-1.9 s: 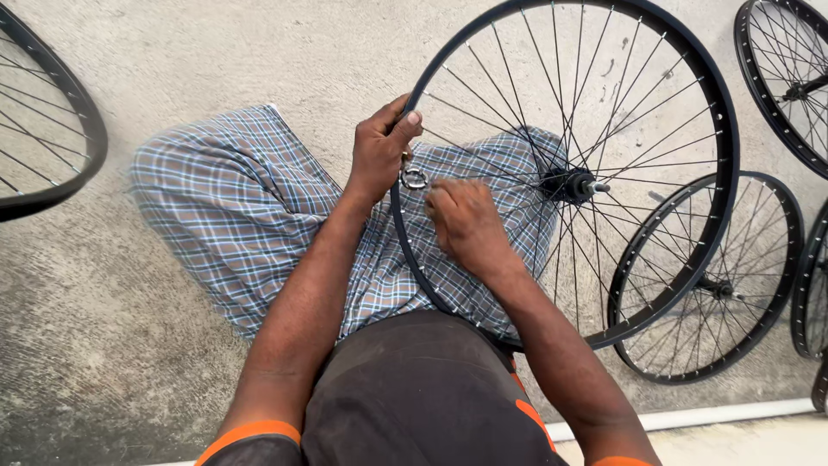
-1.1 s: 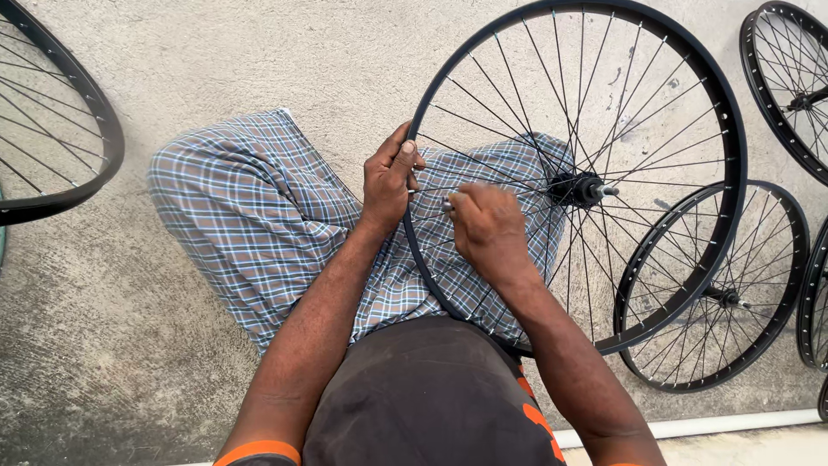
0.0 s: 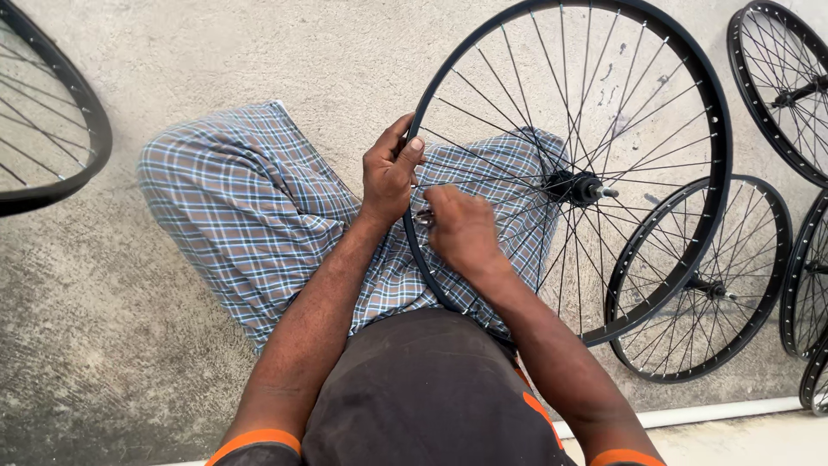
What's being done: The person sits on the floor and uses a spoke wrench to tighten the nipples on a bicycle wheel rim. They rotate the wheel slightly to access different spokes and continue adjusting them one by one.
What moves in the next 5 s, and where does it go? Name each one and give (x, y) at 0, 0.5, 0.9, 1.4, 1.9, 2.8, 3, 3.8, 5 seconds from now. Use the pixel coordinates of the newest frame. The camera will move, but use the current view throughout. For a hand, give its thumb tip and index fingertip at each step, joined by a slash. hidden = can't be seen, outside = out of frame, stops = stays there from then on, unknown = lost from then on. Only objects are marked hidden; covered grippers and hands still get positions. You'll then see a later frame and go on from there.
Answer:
left hand: (419, 139)/(417, 117) (422, 141)/(418, 116) (417, 140)/(414, 115) (422, 133)/(412, 102) (406, 139)/(408, 116) (406, 138)/(407, 116) (407, 141)/(405, 118) (408, 138)/(405, 113) (404, 137)/(400, 113)
right hand: (431, 212)/(428, 199) (437, 223)/(428, 209) (425, 238)/(430, 218) (426, 219)/(434, 209) (421, 216)/(422, 209) (426, 220)/(419, 200) (427, 237)/(423, 211) (413, 229)/(415, 216) (418, 231)/(418, 205)

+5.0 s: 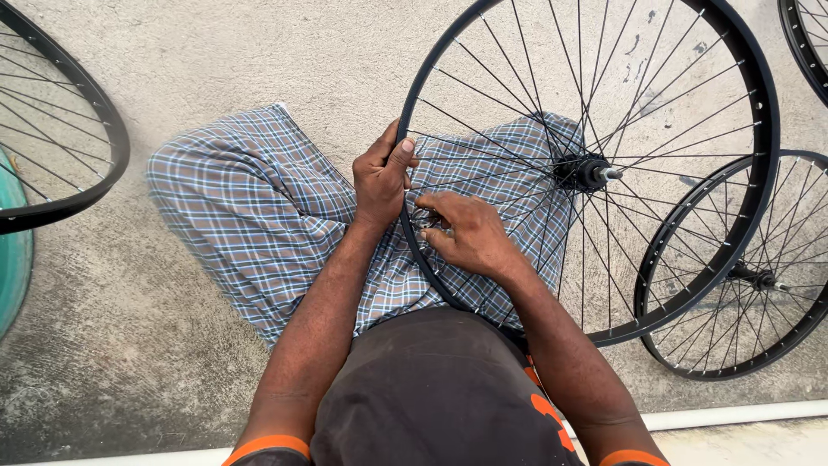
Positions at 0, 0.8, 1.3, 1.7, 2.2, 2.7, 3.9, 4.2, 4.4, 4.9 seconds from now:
round metal spoke wrench: (424, 217) (454, 183) (427, 211) (436, 223) (447, 229) (455, 201) (425, 232) (415, 226) (420, 223) (420, 222)
left hand: (409, 143)/(405, 118) (425, 109)/(422, 86) (427, 135)/(418, 102) (431, 143)/(423, 111) (436, 148)/(427, 113) (435, 139)/(426, 105) (406, 148)/(405, 123) stops
right hand: (427, 236)/(425, 209) (452, 203)/(456, 192) (428, 226)/(430, 213) (441, 237)/(442, 212) (448, 227)/(448, 210) (448, 219)/(455, 208) (432, 241)/(425, 217) (424, 230)/(425, 220) (428, 242)/(423, 222) (425, 245)/(426, 224)

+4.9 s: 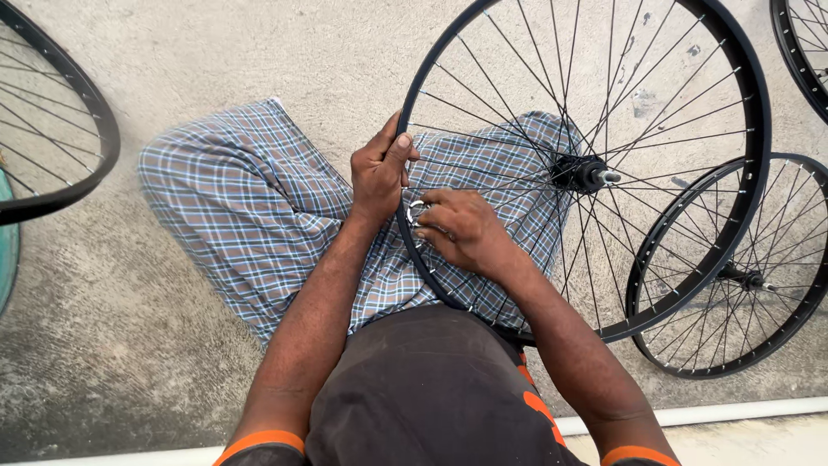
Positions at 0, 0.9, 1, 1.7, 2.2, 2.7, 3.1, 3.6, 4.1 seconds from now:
round metal spoke wrench: (418, 212) (429, 218) (424, 218) (438, 209) (434, 231) (437, 228) (428, 220) (430, 222) (451, 199)
left hand: (406, 138)/(404, 112) (416, 138)/(416, 110) (416, 139)/(415, 110) (411, 134)/(410, 107) (414, 138)/(414, 107) (422, 131)/(421, 103) (421, 128)/(420, 100) (424, 129)/(425, 97) (418, 93)/(429, 76)
right hand: (423, 236)/(423, 215) (427, 225)/(426, 201) (444, 222)/(437, 215) (441, 228)/(444, 214) (433, 235)/(431, 220) (438, 244)/(435, 217) (440, 224)/(438, 212) (442, 225)/(440, 211) (450, 220)/(456, 209)

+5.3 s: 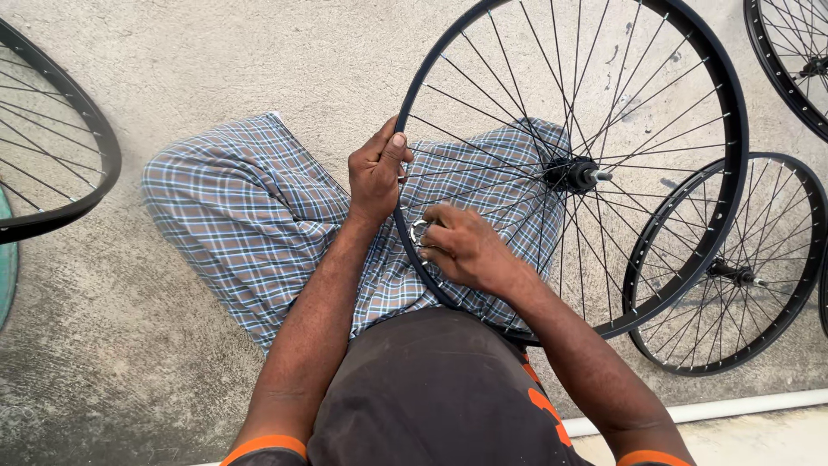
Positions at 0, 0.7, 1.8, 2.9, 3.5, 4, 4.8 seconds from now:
round metal spoke wrench: (420, 232) (422, 234) (422, 229) (429, 234) (438, 243) stops
left hand: (401, 136)/(403, 115) (403, 141)/(405, 118) (417, 140)/(411, 108) (419, 144)/(413, 111) (433, 149)/(425, 114) (426, 152)/(417, 117) (427, 154)/(420, 121)
right hand: (426, 253)/(429, 239) (428, 250)/(433, 238) (426, 231)/(423, 220) (432, 252)/(427, 225) (439, 256)/(433, 231) (428, 260)/(427, 223) (437, 245)/(431, 230)

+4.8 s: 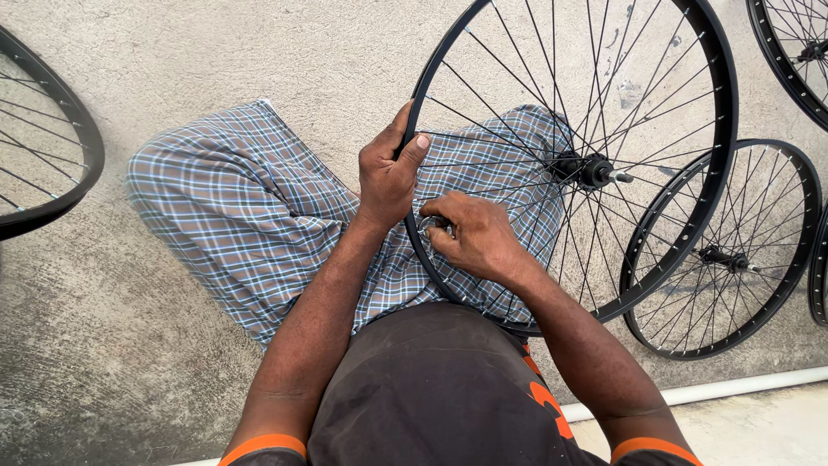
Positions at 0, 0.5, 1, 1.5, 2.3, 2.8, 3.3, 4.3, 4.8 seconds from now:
round metal spoke wrench: (435, 227) (436, 227) (442, 195) (424, 209) (415, 225) stops
left hand: (426, 138)/(417, 102) (425, 136)/(415, 101) (418, 108)/(411, 78) (401, 122)/(396, 96) (396, 128)/(391, 99) (398, 126)/(391, 99) (402, 125)/(396, 96) (406, 127)/(400, 94) (409, 127)/(403, 95)
right hand: (436, 231)/(429, 216) (444, 231)/(427, 214) (438, 221)/(444, 210) (427, 212)/(424, 207) (418, 239)/(409, 211) (415, 236)/(407, 210) (421, 235)/(414, 210) (423, 233)/(418, 211) (433, 223)/(427, 215)

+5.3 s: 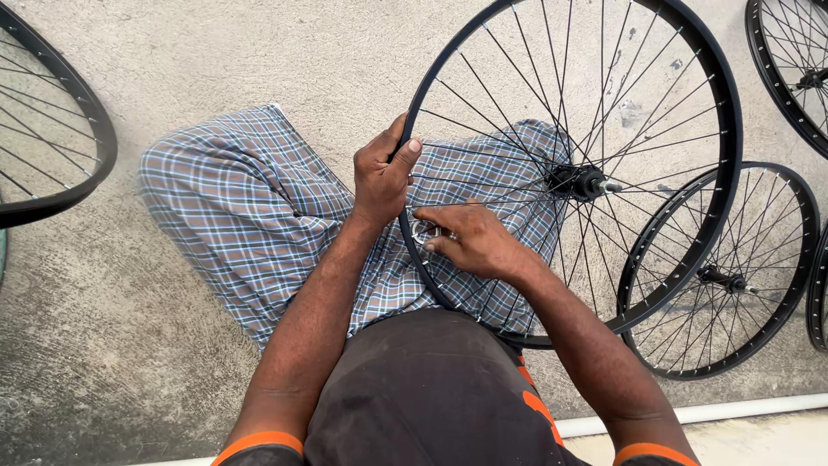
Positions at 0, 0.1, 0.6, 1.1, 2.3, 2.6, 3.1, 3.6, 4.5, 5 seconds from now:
round metal spoke wrench: (424, 233) (424, 231) (420, 233) (422, 229) (418, 227) (422, 228) (420, 181) (424, 211) (421, 214) (431, 220)
left hand: (417, 141)/(412, 111) (418, 142)/(412, 112) (414, 141)/(410, 112) (418, 138)/(414, 109) (416, 138)/(411, 107) (414, 136)/(409, 107) (416, 107)/(407, 80) (408, 130)/(412, 109) (427, 138)/(418, 107) (426, 139)/(417, 108)
right hand: (427, 244)/(419, 218) (425, 247)/(420, 218) (429, 252)/(437, 244) (439, 225)/(425, 214) (422, 230)/(410, 213) (422, 243)/(412, 212) (427, 181)/(425, 171) (429, 209)/(421, 202) (429, 217)/(430, 205) (437, 225)/(425, 208)

